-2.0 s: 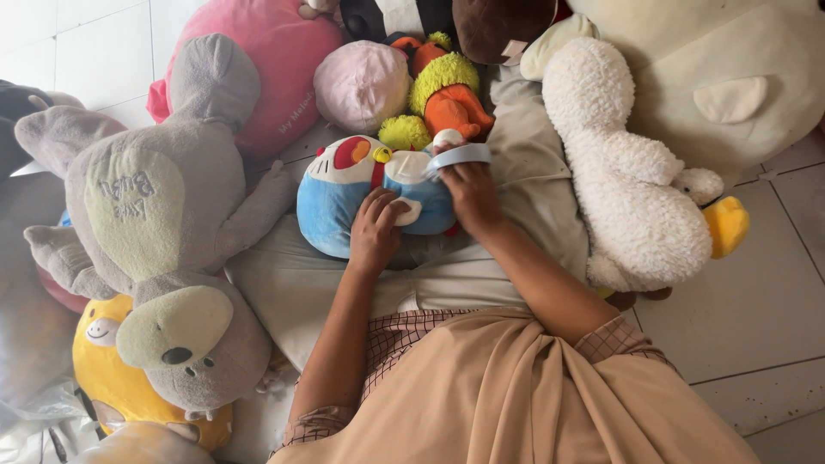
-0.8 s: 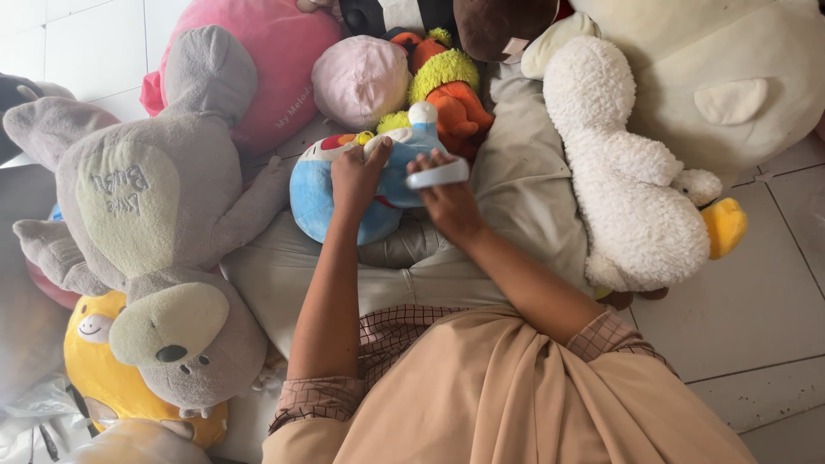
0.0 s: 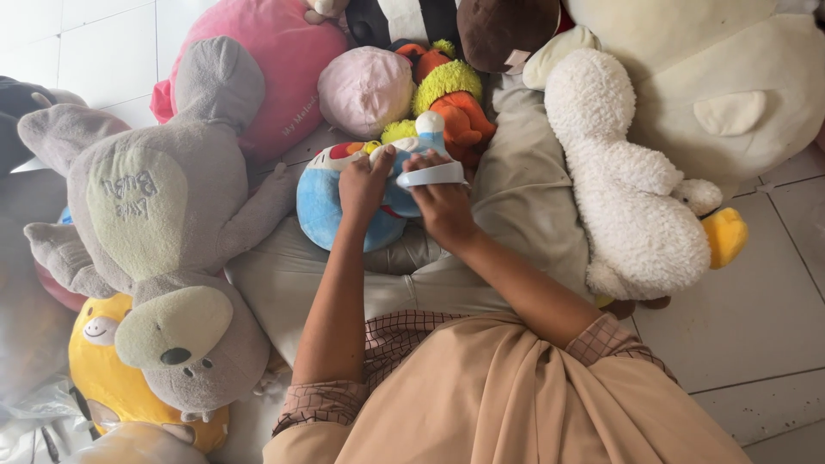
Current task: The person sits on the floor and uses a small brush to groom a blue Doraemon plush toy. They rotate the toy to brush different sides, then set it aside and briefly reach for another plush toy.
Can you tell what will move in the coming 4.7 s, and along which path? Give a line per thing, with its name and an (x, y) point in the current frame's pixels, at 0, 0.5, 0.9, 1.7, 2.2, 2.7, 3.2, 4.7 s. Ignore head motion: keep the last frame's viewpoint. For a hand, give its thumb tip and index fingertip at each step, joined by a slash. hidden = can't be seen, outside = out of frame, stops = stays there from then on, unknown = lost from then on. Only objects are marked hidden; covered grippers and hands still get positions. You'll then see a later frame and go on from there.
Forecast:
small pale blue handled brush: (431, 175) (421, 179) (433, 186) (470, 159) (452, 165) (441, 173) (472, 150) (437, 156)
left hand: (392, 145)/(380, 169) (394, 148)/(386, 175) (389, 146)/(382, 172) (380, 143)/(375, 168) (382, 143)/(377, 170) (390, 149)/(384, 174) (397, 172)/(377, 149) (386, 187)/(373, 181)
right hand: (412, 184)/(403, 166) (402, 187)/(392, 172) (412, 188)/(405, 179) (454, 170)/(448, 152) (435, 175)/(431, 161) (421, 187)/(413, 169) (461, 164)/(471, 138) (413, 164)/(407, 154)

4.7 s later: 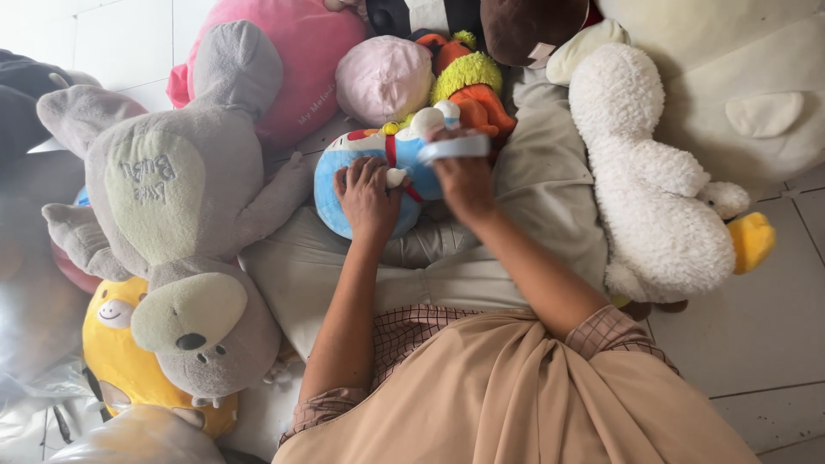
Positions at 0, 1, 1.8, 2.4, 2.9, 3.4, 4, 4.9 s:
blue Doraemon plush toy: (384, 174) (387, 172) (386, 169) (383, 167) (385, 167) (393, 171) (402, 180) (405, 192)
small pale blue handled brush: (455, 148) (493, 144) (441, 183) (479, 158) (497, 145) (494, 141) (496, 132) (456, 192)
left hand: (402, 178)/(389, 171) (397, 170)/(379, 165) (387, 169)/(374, 163) (385, 167)/(372, 162) (396, 168)/(377, 165) (409, 178)/(389, 174) (430, 204)/(411, 194) (440, 237)/(444, 232)
right hand: (430, 156)/(425, 145) (477, 155)/(474, 137) (426, 191)/(410, 172) (465, 168)/(464, 150) (480, 155)/(482, 134) (479, 154)/(478, 136) (484, 144)/(496, 115) (440, 212)/(427, 203)

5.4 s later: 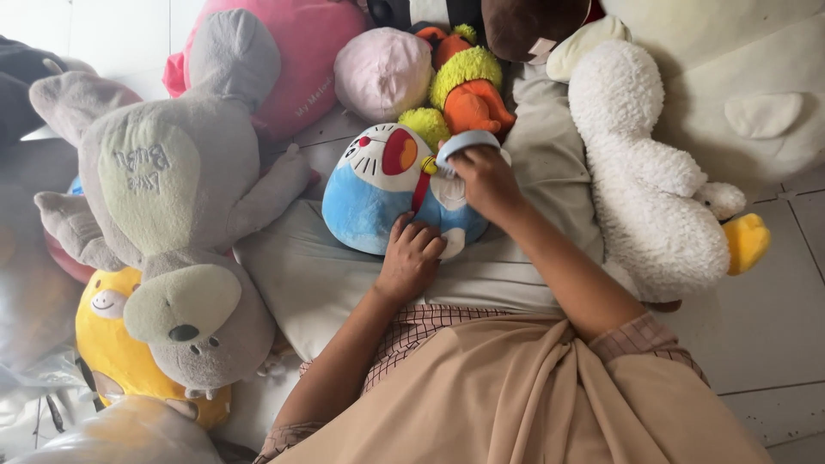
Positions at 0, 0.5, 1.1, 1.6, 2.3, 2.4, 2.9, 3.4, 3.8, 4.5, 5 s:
blue Doraemon plush toy: (400, 193) (404, 202) (399, 176) (388, 166) (385, 168) (383, 166) (394, 162) (416, 129) (397, 140) (392, 154) (394, 159)
small pale blue handled brush: (465, 146) (477, 152) (470, 190) (460, 186) (458, 145) (425, 170) (423, 172) (514, 132) (471, 157) (460, 160) (437, 171)
left hand: (440, 246)/(442, 243) (364, 227)/(320, 214) (353, 153)/(329, 126) (415, 177)/(326, 182) (404, 183)/(330, 178) (403, 187)/(330, 178) (410, 199)/(337, 179) (396, 181)/(339, 109) (404, 180)/(330, 129) (386, 189)/(342, 172) (392, 199)/(349, 178)
right hand: (454, 168)/(446, 160) (474, 173)/(459, 162) (452, 203)/(443, 192) (444, 202)/(434, 184) (444, 154)/(440, 141) (418, 183)/(406, 164) (413, 185)/(398, 169) (496, 139)/(505, 114) (456, 178)/(446, 159) (443, 165)/(437, 147) (426, 174)/(422, 161)

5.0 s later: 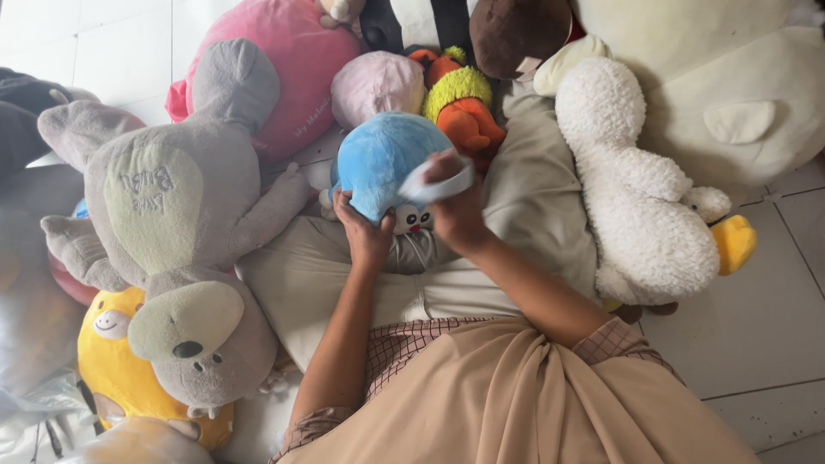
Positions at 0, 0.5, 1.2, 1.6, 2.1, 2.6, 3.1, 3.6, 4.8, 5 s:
blue Doraemon plush toy: (393, 171) (395, 174) (376, 187) (387, 189) (388, 190) (390, 193) (389, 192) (390, 192) (374, 191) (373, 191)
small pale blue handled brush: (436, 182) (429, 188) (445, 191) (442, 172) (446, 167) (448, 153) (453, 143) (452, 151) (443, 171) (442, 173)
left hand: (392, 210)/(350, 191) (391, 219)/(354, 196) (391, 212)/(329, 181) (393, 215)/(361, 190) (387, 223)/(356, 195) (385, 231)/(359, 200) (385, 232)/(359, 200) (382, 237)/(359, 205) (356, 232)/(320, 206) (354, 233)/(318, 206)
right hand: (425, 185)/(421, 173) (420, 193)/(405, 182) (435, 207)/(415, 189) (422, 181)/(415, 172) (448, 182)/(437, 173) (444, 171)/(437, 167) (458, 154)/(451, 149) (465, 173)/(455, 153) (438, 183)/(436, 176) (442, 191)/(440, 173)

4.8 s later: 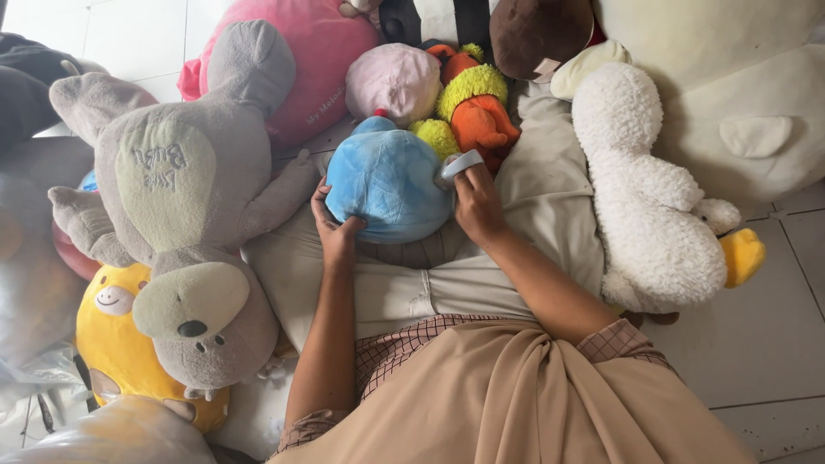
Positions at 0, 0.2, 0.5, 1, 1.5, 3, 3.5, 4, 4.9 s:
blue Doraemon plush toy: (387, 182) (385, 181) (388, 182) (386, 181) (403, 181) (399, 159) (404, 169) (407, 166) (411, 165)
small pale blue handled brush: (458, 166) (456, 168) (457, 171) (427, 171) (467, 156) (428, 218) (463, 173) (433, 189) (423, 186)
left hand: (365, 222)/(332, 193) (364, 223)/(329, 193) (368, 222)/(333, 193) (370, 225)/(337, 195) (360, 197)/(336, 195) (395, 199)/(355, 164) (406, 216)/(375, 175) (412, 226)/(387, 184) (424, 229)/(402, 204)
right hand: (453, 178)/(450, 170) (454, 187)/(453, 168) (450, 188)/(450, 170) (407, 196)/(400, 163) (447, 164)/(460, 156) (418, 238)/(398, 230) (437, 183)/(438, 168) (409, 204)/(401, 187) (398, 203)/(394, 183)

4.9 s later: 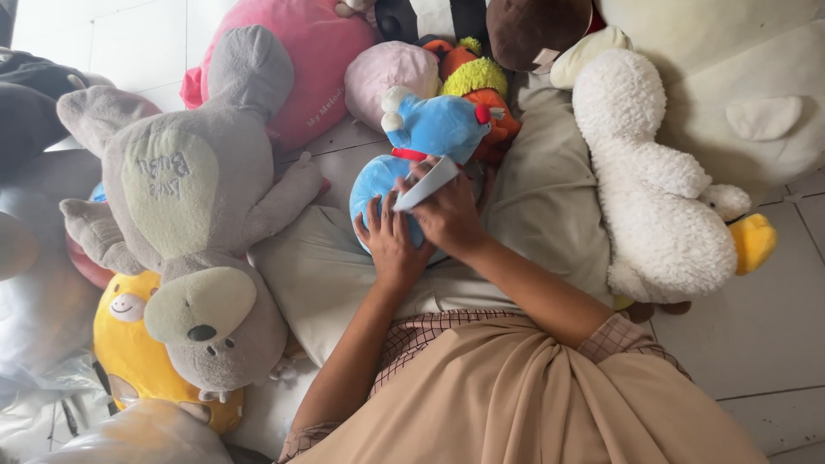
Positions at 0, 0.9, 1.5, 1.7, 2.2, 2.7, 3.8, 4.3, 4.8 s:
blue Doraemon plush toy: (412, 164) (424, 171) (377, 140) (379, 141) (371, 146) (375, 153) stops
small pale blue handled brush: (425, 184) (525, 115) (480, 150) (467, 162) (460, 165) (438, 174) (450, 168) (430, 151) (400, 180)
left hand: (428, 227)/(405, 203) (407, 222)/(412, 179) (342, 172)/(352, 148) (396, 193)/(370, 144) (410, 168)/(413, 186) (417, 208)/(421, 215) (422, 214)/(418, 228) (426, 216)/(419, 232) (427, 223)/(420, 230)
right hand: (401, 202)/(396, 183) (501, 120)/(515, 107) (457, 160)/(466, 144) (445, 176)/(454, 164) (436, 185)/(444, 167) (419, 189)/(414, 169) (432, 180)/(426, 164) (411, 162)/(408, 154) (394, 195)/(397, 199)

